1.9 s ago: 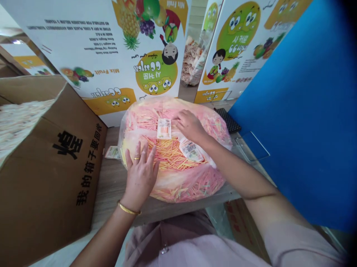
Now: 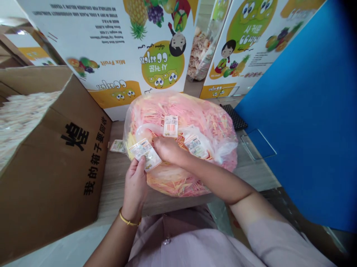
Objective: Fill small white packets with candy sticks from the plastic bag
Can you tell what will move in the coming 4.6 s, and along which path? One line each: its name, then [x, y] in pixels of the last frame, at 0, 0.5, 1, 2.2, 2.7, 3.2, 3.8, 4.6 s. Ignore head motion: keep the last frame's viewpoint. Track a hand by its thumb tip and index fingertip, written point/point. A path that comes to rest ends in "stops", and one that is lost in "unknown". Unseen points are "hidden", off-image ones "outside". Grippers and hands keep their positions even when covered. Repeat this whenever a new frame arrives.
small white packet: [146, 154] [142, 152] [147, 144] [155, 149] [164, 147] [170, 149] stops
bunch of pink candy sticks: hidden hidden [182, 137] [170, 149] [174, 144] [182, 136] [174, 139] hidden
left hand: [146, 155]/[146, 148] [143, 154]/[145, 149] [149, 147]/[151, 143] [155, 150]/[157, 148] [164, 152]/[165, 150] [166, 153]/[171, 152] [167, 151]/[172, 151] [172, 154]/[172, 148]
right hand: [155, 146]/[155, 149] [163, 148]/[162, 150] [179, 138]/[177, 139] [168, 151]/[168, 150] [170, 144]/[171, 142] [190, 111]/[188, 130] [169, 131]/[161, 140] [165, 144]/[163, 143]

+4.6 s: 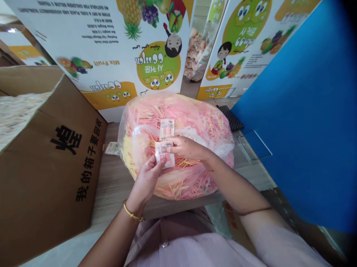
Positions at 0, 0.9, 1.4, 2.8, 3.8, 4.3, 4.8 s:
small white packet: [165, 154] [169, 143] [169, 143] hidden [165, 113] [166, 114] [168, 115]
small white packet: hidden [191, 145] [197, 144] [170, 143] [134, 132] [140, 142] [135, 145]
left hand: [168, 157]/[168, 150] [167, 160]/[169, 155] [169, 160]/[170, 156] [167, 145]/[169, 147] [140, 132]/[138, 129] [145, 144]/[143, 140] [138, 148]/[137, 141]
right hand: [161, 147]/[159, 146] [192, 142]/[196, 142] [205, 138]/[202, 139] [180, 139]/[181, 136] [167, 115]/[168, 110] [171, 119]/[171, 120] [156, 151]/[156, 153]

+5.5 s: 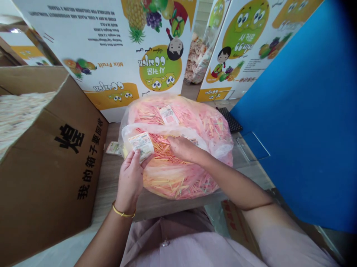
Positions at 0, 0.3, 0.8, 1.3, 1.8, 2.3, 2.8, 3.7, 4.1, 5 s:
small white packet: [142, 146] [153, 147] [159, 147] [163, 148] [166, 149] [168, 149] [168, 149] [169, 150] [170, 150] [168, 153]
bunch of pink candy sticks: hidden [172, 137] [175, 137] [172, 143] [177, 132] [177, 133] [184, 131] [183, 130] [184, 132] [175, 137]
left hand: [141, 149]/[143, 145] [152, 149]/[155, 147] [159, 150]/[160, 151] [160, 152]/[163, 151] [164, 151]/[166, 150] stops

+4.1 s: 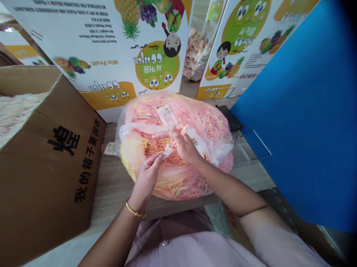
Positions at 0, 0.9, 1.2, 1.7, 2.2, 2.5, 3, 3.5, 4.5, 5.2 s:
small white packet: [168, 151] [166, 154] [166, 154] [166, 154] [166, 138] [167, 116] stops
small white packet: hidden hidden hidden hidden hidden hidden [191, 146] [191, 142] [148, 163] [153, 149]
bunch of pink candy sticks: [181, 132] [173, 138] hidden hidden hidden hidden hidden hidden hidden hidden
bunch of pink candy sticks: hidden hidden hidden hidden hidden hidden hidden hidden [157, 135] [171, 137]
left hand: [164, 155]/[166, 153] [164, 153]/[166, 152] [161, 152]/[163, 152] [165, 155]/[166, 151] [163, 154]/[158, 144] [164, 156]/[166, 153] [167, 157]/[169, 154] [168, 157]/[165, 146] [146, 161]/[149, 156] [154, 151]/[155, 147]
right hand: [173, 127]/[162, 143] [165, 132]/[155, 142] [163, 133]/[153, 133] [165, 135]/[153, 137] [168, 128]/[165, 128] [168, 109]/[164, 107] [192, 144]/[197, 143] [190, 144]/[189, 145] [153, 140]/[152, 137] [164, 133]/[167, 141]

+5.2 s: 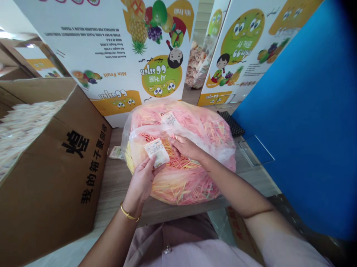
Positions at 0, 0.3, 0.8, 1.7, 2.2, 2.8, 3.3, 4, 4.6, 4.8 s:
small white packet: [157, 153] [161, 156] [161, 152] [167, 154] [166, 155] [156, 153] [163, 154] [163, 154] [162, 156] [163, 157]
bunch of pink candy sticks: [174, 141] [170, 145] [172, 149] [173, 144] hidden hidden hidden hidden hidden hidden
few yellow candy sticks: hidden hidden hidden hidden hidden hidden [173, 132] [166, 140] [159, 144] [162, 142]
left hand: [158, 155]/[159, 151] [159, 154]/[161, 151] [161, 157]/[161, 157] [164, 158]/[167, 157] [162, 157]/[165, 157] [153, 155]/[154, 155] [159, 157]/[160, 157] [159, 157]/[161, 157] [165, 159]/[167, 153] [167, 160]/[169, 155]
right hand: [167, 138]/[170, 145] [163, 147]/[165, 149] [167, 151]/[167, 146] [175, 127]/[168, 146] [170, 132]/[156, 145] [172, 151]/[171, 155] [171, 133]/[170, 133] [165, 142]/[160, 144] [162, 138]/[157, 137] [161, 147]/[160, 150]

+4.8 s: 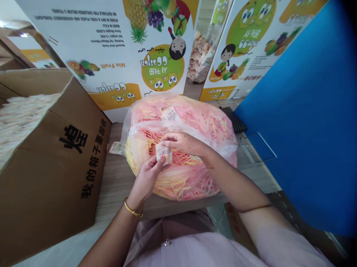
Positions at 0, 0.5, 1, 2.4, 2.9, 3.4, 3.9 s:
small white packet: [163, 154] [161, 150] [164, 153] [173, 111] [172, 116] stops
small white packet: hidden hidden hidden hidden hidden [194, 147] [207, 137]
few yellow candy sticks: [163, 138] [171, 133] hidden hidden hidden hidden hidden
right hand: [161, 143]/[161, 146] [175, 126]/[172, 128] [167, 143]/[169, 149] [175, 110]/[178, 111] [190, 125]/[192, 130] [197, 145]/[201, 144] [206, 138]/[208, 143]

